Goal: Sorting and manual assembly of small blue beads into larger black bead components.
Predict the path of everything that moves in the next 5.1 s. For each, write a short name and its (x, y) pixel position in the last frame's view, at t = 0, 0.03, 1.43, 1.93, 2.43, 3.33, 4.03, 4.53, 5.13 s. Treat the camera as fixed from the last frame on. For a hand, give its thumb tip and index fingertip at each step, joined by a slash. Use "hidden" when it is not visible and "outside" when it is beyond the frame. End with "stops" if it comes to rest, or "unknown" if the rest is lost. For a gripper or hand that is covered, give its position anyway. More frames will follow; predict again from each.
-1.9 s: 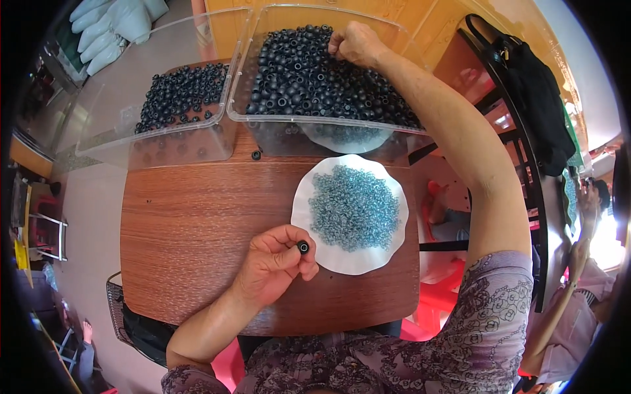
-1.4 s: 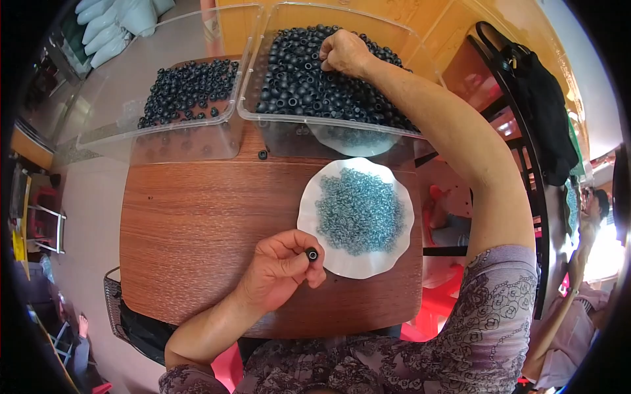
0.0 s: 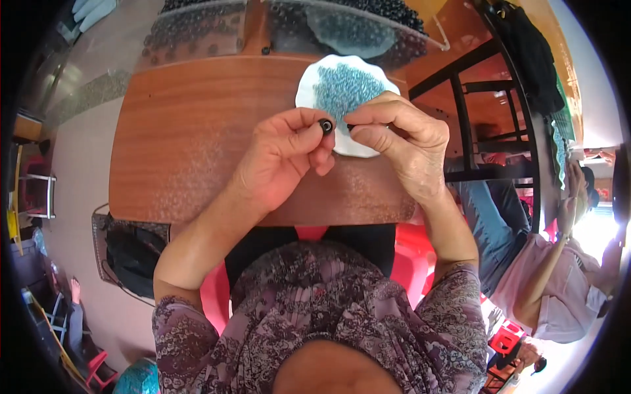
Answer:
large black bead: (325, 126) (326, 130) (334, 168) (321, 163) (313, 162) (299, 141) (300, 147) hidden hidden
small black insert: (351, 127) (351, 132) (340, 166) hidden hidden hidden hidden hidden hidden
left hand: (314, 129)/(327, 125) (315, 132)/(329, 127) (324, 171)/(335, 162) (315, 164)/(324, 164) (307, 161)/(318, 160) (286, 142)/(303, 140) (290, 147)/(304, 147) (287, 139)/(300, 142) outside
right hand: (356, 136)/(356, 121) (356, 140)/(354, 125) (344, 175)/(343, 160) (328, 172)/(326, 153) (317, 161)/(317, 153) (310, 147)/(302, 127) (307, 151)/(303, 132) (300, 159)/(298, 132) (346, 122)/(340, 113)

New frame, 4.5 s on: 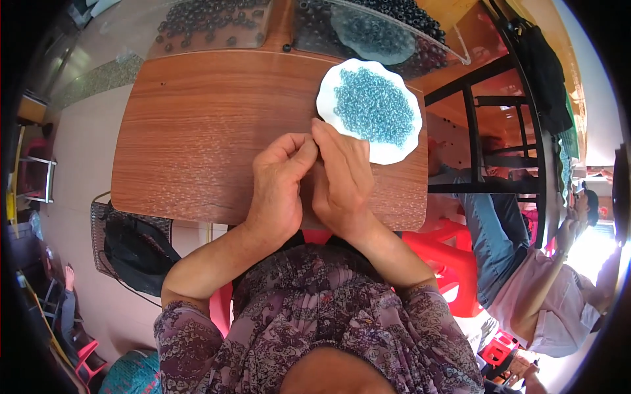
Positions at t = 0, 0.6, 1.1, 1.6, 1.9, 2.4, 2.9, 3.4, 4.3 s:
large black bead: (287, 47) (287, 47) (287, 47) hidden hidden hidden hidden hidden (343, 132)
left hand: (311, 136)/(323, 141) outside (252, 54)/(257, 40) (281, 49)/(277, 45) (271, 71)/(273, 66) (281, 86)/(277, 84) (307, 127)/(306, 133) (316, 130)/(319, 139) (334, 119)/(346, 129)
right hand: (320, 158)/(323, 130) (367, 124)/(362, 114) (362, 141)/(360, 131) (374, 141)/(373, 130) (363, 142)/(362, 132) (362, 138)/(361, 132) (354, 130)/(356, 125) (364, 138)/(360, 131) (365, 140)/(365, 126)

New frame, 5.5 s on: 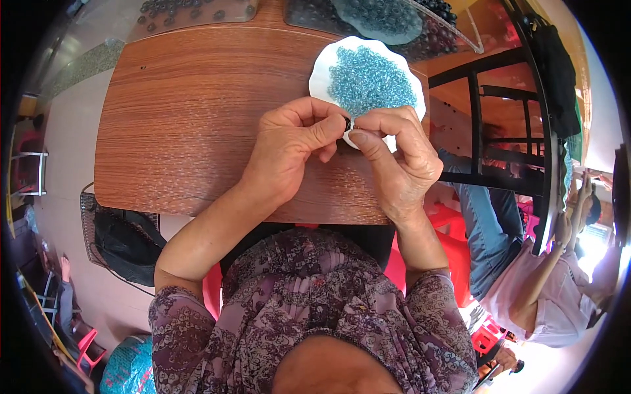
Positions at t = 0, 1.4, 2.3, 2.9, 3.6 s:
large black bead: (347, 123) (336, 102) (326, 103) (326, 105) (329, 108)
left hand: (339, 115)/(344, 118) (330, 94)/(340, 103) (318, 96)/(331, 105) stops
right hand: (356, 134)/(366, 129) (382, 103)/(379, 78) outside outside outside

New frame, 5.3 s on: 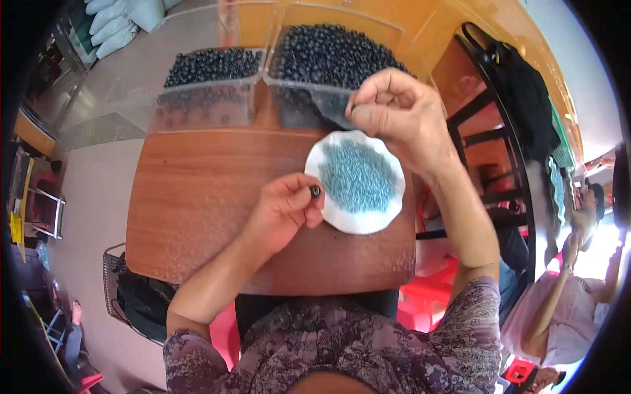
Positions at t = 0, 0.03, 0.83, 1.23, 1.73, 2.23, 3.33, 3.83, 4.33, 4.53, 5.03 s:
large black bead: (314, 191) (315, 196) (355, 267) (350, 265) (347, 263) (341, 260) (327, 247) hidden hidden hidden hidden
small black insert: (353, 107) (351, 133) (364, 270) (357, 267) (356, 261) (347, 259) hidden hidden hidden hidden hidden
left hand: (309, 194)/(320, 193) (310, 195)/(321, 193) (342, 265)/(356, 259) (339, 264)/(350, 258) (339, 261)/(346, 259) (334, 257)/(344, 255) (318, 246)/(330, 243) (217, 96)/(215, 81) (219, 70)/(212, 44) (260, 159)/(261, 144) (311, 133)/(320, 118)
right hand: (359, 108)/(360, 94) (359, 134)/(362, 115) (362, 276)/(368, 265) (357, 274)/(362, 266) (357, 267)/(360, 258) (346, 267)/(351, 255) (335, 254)/(335, 243) (372, 219)/(372, 212) (356, 204)/(348, 202) (353, 203)/(348, 200) (356, 210)/(356, 200)

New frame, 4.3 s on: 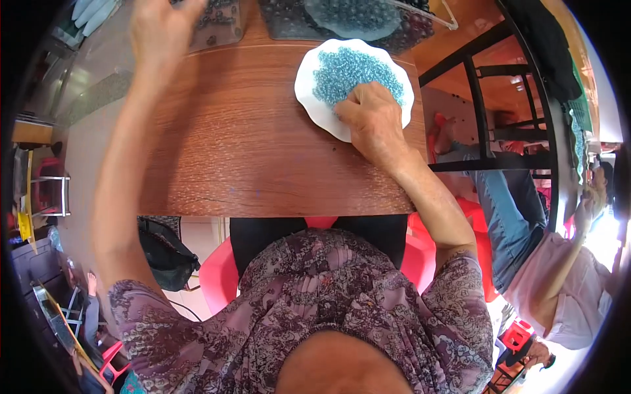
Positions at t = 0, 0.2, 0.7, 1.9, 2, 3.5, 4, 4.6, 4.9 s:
left hand: outside (237, 67)/(238, 52) (286, 26)/(294, 11) outside outside outside outside outside outside
right hand: (352, 114)/(342, 111) (347, 111)/(341, 108) (350, 117)/(349, 103) (353, 124)/(354, 106) (353, 124)/(354, 107) (351, 127)/(353, 110) (358, 128)/(360, 112) (355, 127)/(356, 112) (355, 126)/(355, 113)

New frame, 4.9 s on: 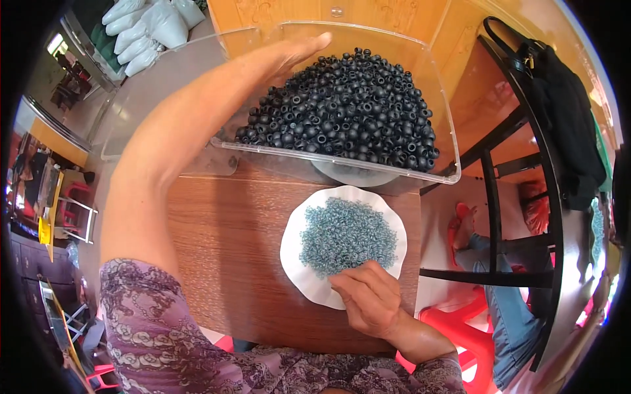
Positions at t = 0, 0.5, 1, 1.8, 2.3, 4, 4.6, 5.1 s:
handful of black beads: hidden hidden hidden (339, 80) (345, 60) (305, 68) (346, 61) hidden
left hand: (335, 35)/(312, 40) (339, 58)/(330, 71) (335, 55)/(336, 75) (342, 48)/(348, 67) (353, 24)/(358, 40) (308, 39)/(310, 39) (322, 32)/(325, 34) outside/(261, 7)
right hand: (341, 284)/(338, 278) (345, 282)/(344, 275) (490, 148)/(473, 138) (335, 53)/(346, 68) (348, 23)/(349, 38) (315, 41)/(311, 46) (328, 42)/(329, 50) (279, 1)/(267, 7)

